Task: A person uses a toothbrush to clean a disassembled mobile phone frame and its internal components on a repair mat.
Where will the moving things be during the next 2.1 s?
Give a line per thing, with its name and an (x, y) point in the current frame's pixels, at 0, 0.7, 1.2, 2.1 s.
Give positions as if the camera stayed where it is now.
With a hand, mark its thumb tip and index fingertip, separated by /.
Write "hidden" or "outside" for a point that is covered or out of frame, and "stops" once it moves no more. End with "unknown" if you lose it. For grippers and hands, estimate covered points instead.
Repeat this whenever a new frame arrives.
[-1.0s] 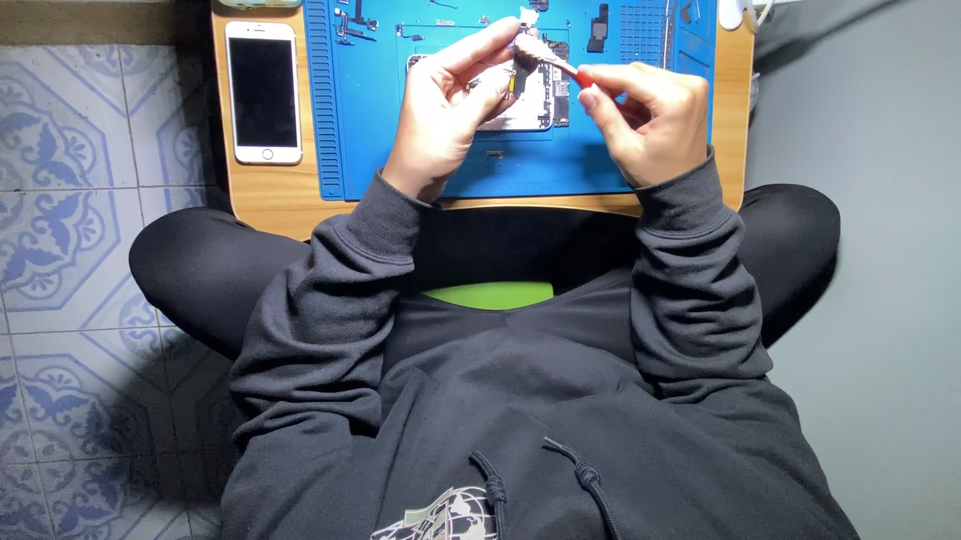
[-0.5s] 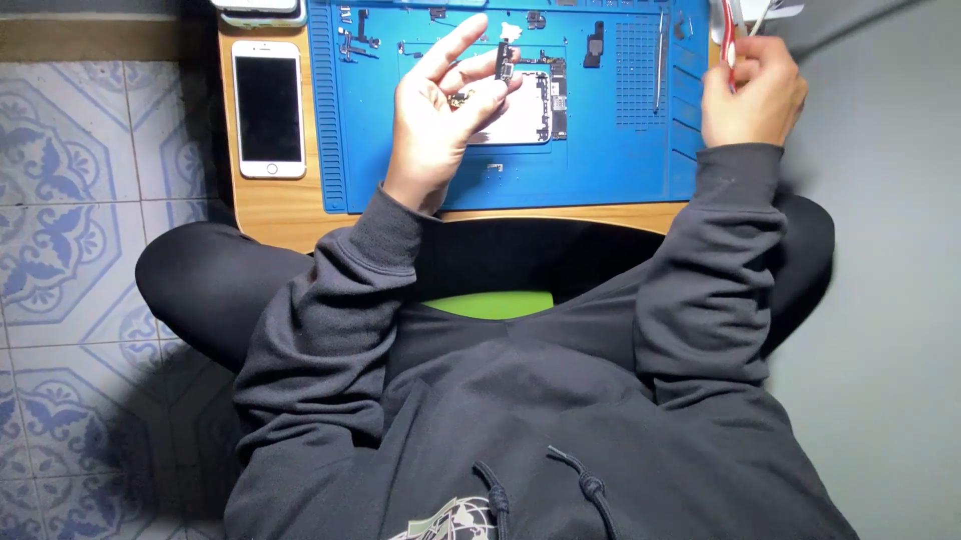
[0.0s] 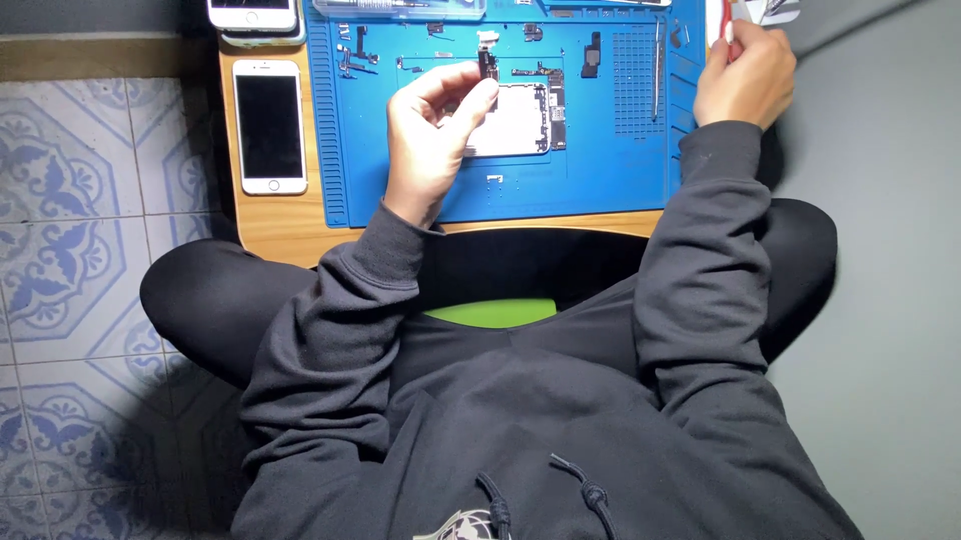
black charging port flex cable: (488, 64) (523, 113) (534, 116) (543, 94)
left hand: (494, 90)/(490, 71) (510, 107)/(524, 99) (528, 121)/(535, 112) (512, 110)/(520, 93)
right hand: (730, 42)/(725, 35) (639, 70)/(615, 88) (539, 136)/(538, 153) (552, 113)/(551, 121)

